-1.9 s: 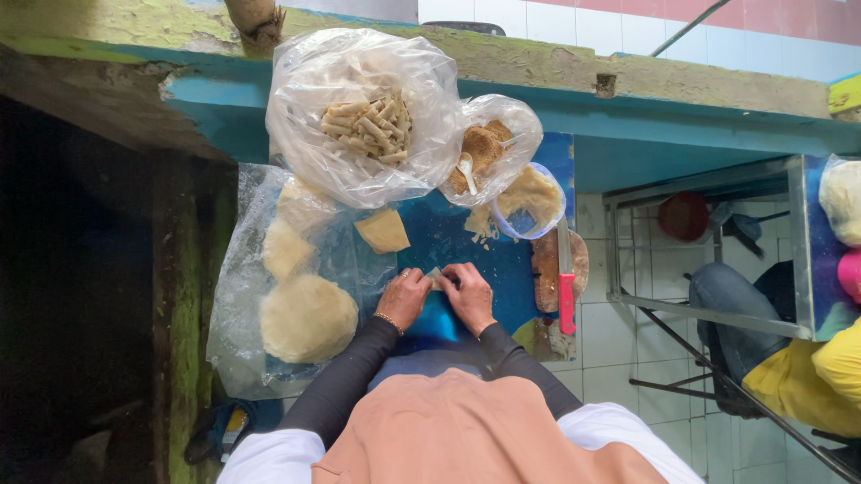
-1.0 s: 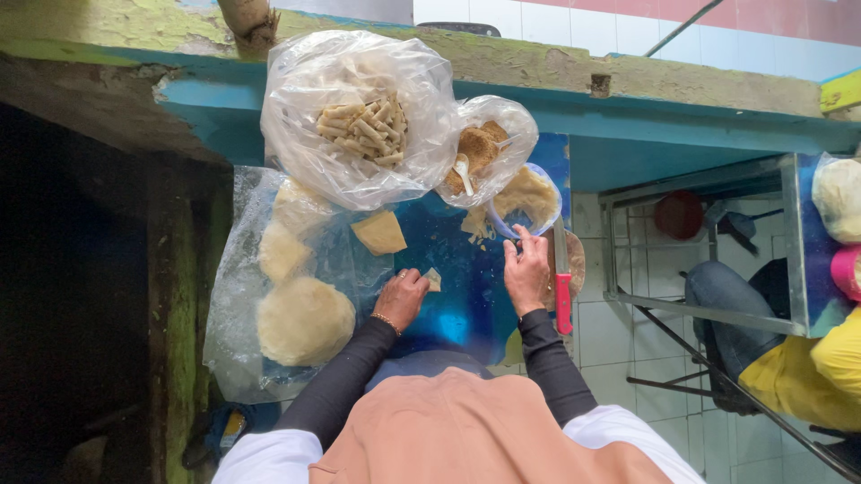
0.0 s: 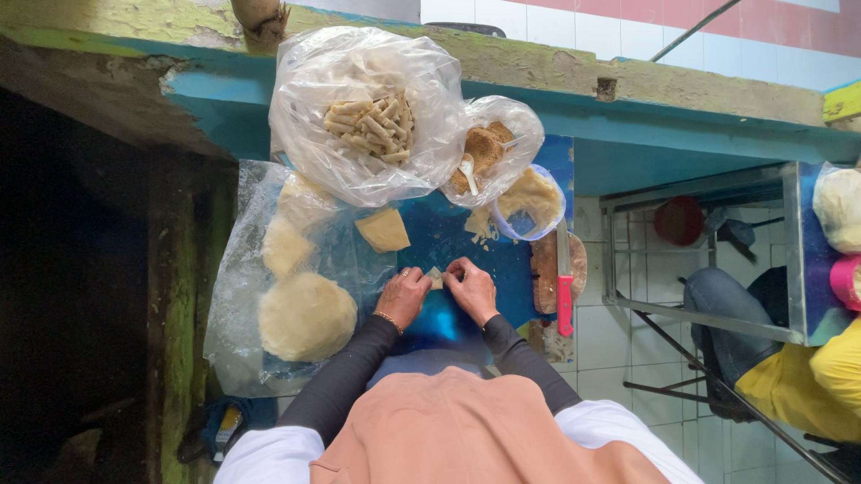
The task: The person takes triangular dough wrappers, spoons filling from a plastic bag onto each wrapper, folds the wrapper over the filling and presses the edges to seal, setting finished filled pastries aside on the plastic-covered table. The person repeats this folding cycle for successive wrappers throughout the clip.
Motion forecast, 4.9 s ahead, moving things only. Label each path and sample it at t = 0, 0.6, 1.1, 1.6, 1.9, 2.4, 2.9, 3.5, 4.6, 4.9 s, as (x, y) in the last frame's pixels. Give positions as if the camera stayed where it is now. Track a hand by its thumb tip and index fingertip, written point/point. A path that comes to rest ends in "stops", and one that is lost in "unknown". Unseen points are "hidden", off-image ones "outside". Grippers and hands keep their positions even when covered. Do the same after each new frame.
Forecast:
right hand: (444, 275)/(450, 270) (479, 250)/(481, 248) (441, 277)/(446, 276) (511, 234)/(514, 234) (517, 236)/(517, 235) (444, 282)/(449, 278) (451, 275)/(454, 272) (453, 300)/(440, 281) (436, 288)/(438, 284) (437, 278)/(439, 277)

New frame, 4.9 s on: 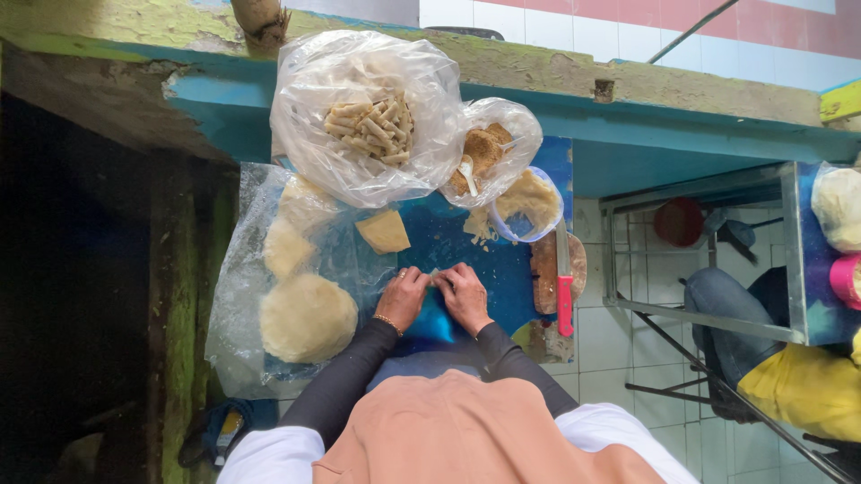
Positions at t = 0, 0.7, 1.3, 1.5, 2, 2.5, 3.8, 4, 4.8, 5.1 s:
triangular dough wrapper: hidden hidden hidden hidden hidden hidden hidden (384, 230) (391, 231) (405, 230)
left hand: (425, 289)/(427, 281) (421, 291)/(423, 289) (425, 281)/(423, 284) (421, 281)/(417, 280) (424, 282)/(422, 281) (401, 274)/(403, 269) (373, 239)/(369, 222) (375, 238)/(369, 221) (389, 226)/(367, 222) (387, 230)/(365, 224)
right hand: (438, 280)/(440, 279) (436, 296)/(440, 290) (433, 295)/(435, 291) (430, 293)/(434, 287) (440, 286)/(434, 274) (418, 288)/(437, 242) (391, 248)/(389, 226) (391, 240)/(392, 227) (395, 222)/(396, 214) (420, 213)/(414, 209)

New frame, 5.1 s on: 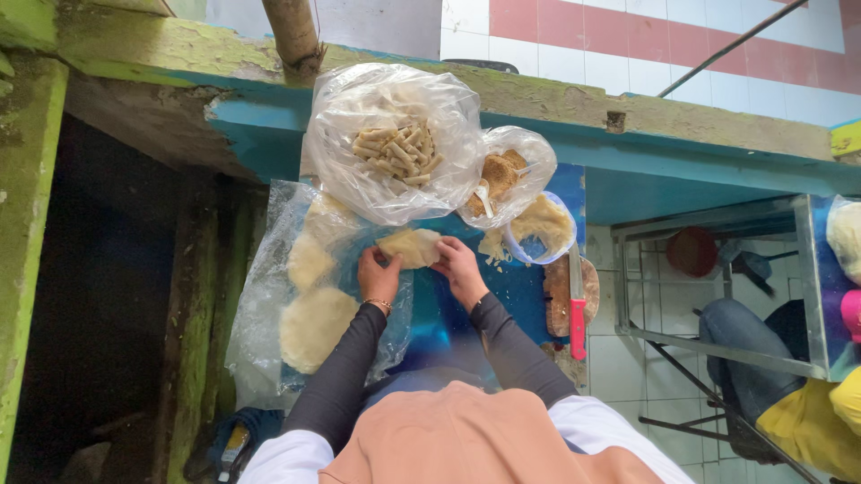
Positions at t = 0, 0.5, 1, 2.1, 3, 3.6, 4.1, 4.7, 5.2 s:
triangular dough wrapper: (421, 249) (450, 286) (449, 288) (456, 289) (456, 289) (456, 289) (456, 289) (456, 289) (456, 257)
left hand: (402, 248)/(382, 243) (395, 264)/(376, 248) (364, 368)/(362, 363) (350, 298)/(347, 294) (365, 261)/(362, 256) (364, 247)/(361, 242) (361, 265)/(357, 259) (409, 349)/(414, 340) (446, 256)/(441, 253)
right hand: (435, 233)/(430, 229) (468, 319)/(451, 295) (453, 311)/(453, 304) (456, 333)/(455, 326) (466, 333)/(465, 326) (462, 330)/(461, 324) (471, 341)/(469, 334) (466, 306)/(467, 295) (459, 273)/(461, 270)

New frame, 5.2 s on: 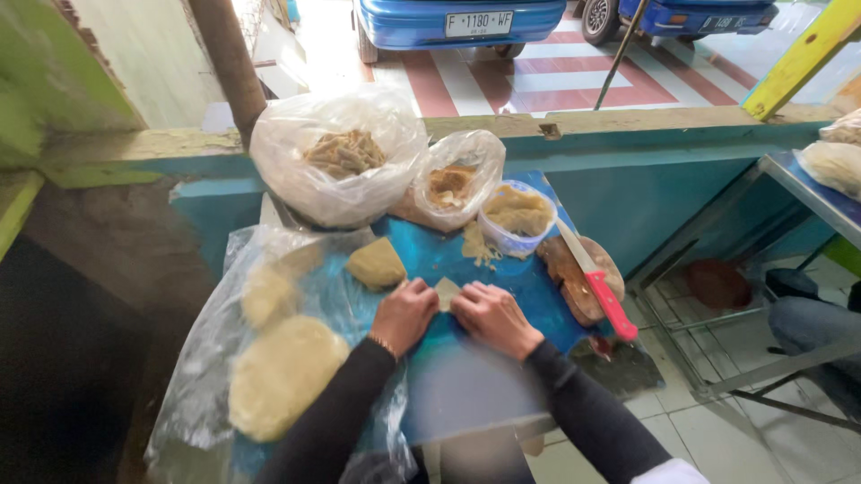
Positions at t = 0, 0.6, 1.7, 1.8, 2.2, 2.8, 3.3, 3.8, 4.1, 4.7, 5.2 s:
triangular dough wrapper: (447, 293) (448, 316) stops
small white plastic spoon: (449, 201) (449, 201) (449, 201) (449, 201) (449, 201) (449, 201) (449, 201) (460, 190) (465, 184) (471, 188) (464, 301)
left hand: (439, 304)/(432, 301) (448, 334)/(436, 332) (434, 334)/(434, 328) (435, 332)/(435, 328) (424, 328)/(423, 320) (431, 329)/(428, 322) (434, 329)/(431, 322) (434, 326)/(434, 322) (435, 326)/(434, 321) (434, 326)/(434, 320) (426, 310)/(423, 308)
right hand: (458, 316)/(459, 310) (468, 320)/(462, 308) (504, 261)/(509, 247) (502, 258)/(508, 249) (491, 265)/(479, 252) (469, 307)/(446, 289) (496, 296)/(475, 285) (467, 192)/(474, 195) (465, 181)/(465, 185) (495, 188)/(487, 183) (495, 293)/(482, 291)

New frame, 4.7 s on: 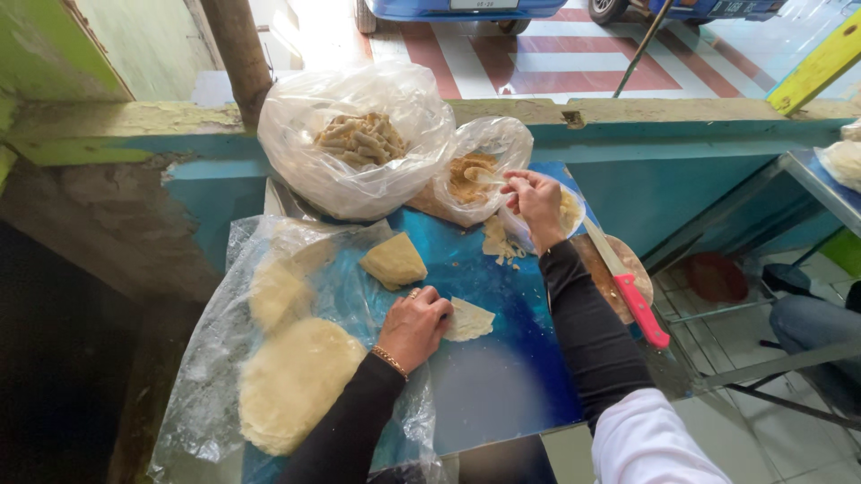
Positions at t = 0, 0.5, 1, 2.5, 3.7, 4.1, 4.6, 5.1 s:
small white plastic spoon: (490, 177) (482, 300) (483, 307) (492, 297) (471, 193) (471, 193) (471, 193) hidden
left hand: (447, 323)/(447, 316) (440, 306)/(437, 303) (461, 319)/(456, 291) (450, 314)/(455, 290) (441, 328)/(434, 324) (439, 321)/(432, 318) (434, 316)/(429, 312) (443, 310)/(438, 311)
right hand: (513, 178)/(503, 172) (511, 289)/(498, 287) (511, 307)/(493, 299) (524, 293)/(509, 287) (475, 312)/(451, 299) (486, 310)/(461, 298) (485, 296)/(471, 280) (489, 304)/(493, 299)

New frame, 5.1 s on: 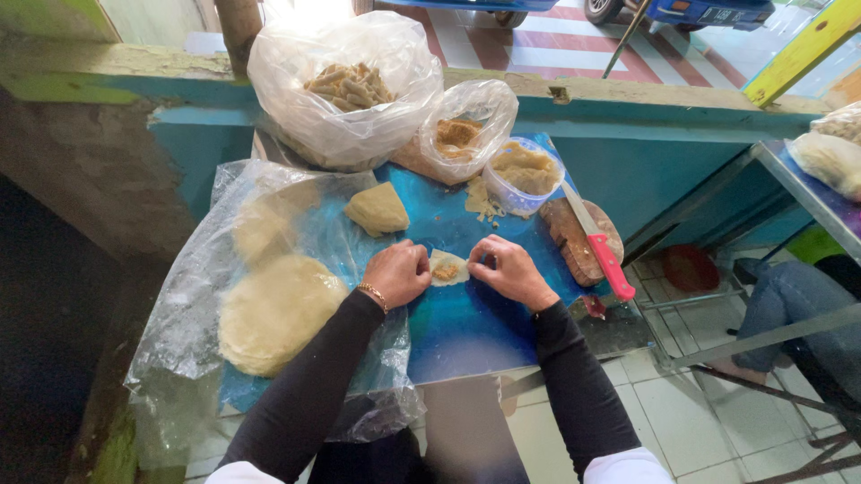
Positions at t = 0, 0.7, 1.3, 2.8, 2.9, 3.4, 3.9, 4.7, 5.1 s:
triangular dough wrapper: (447, 269) (442, 272) (438, 263) (433, 266) (434, 268) (430, 266) (435, 177) hidden hidden
triangular dough wrapper: hidden hidden hidden hidden hidden hidden hidden (380, 211) (417, 196)
left hand: (425, 272)/(420, 273) (432, 279)/(430, 264) (434, 275)/(431, 270) (430, 274)/(426, 275) (431, 273)/(425, 273) (426, 276)/(424, 259) (426, 264)/(428, 257) (433, 265)/(433, 263) (399, 244)/(394, 220)
right hand: (469, 267)/(474, 262) (465, 268)/(459, 254) (446, 279)/(443, 272) (441, 276)/(445, 268) (441, 279)/(445, 269) (441, 277)/(433, 257) (448, 183)/(445, 172) (393, 219)/(392, 213) (437, 192)/(432, 188)

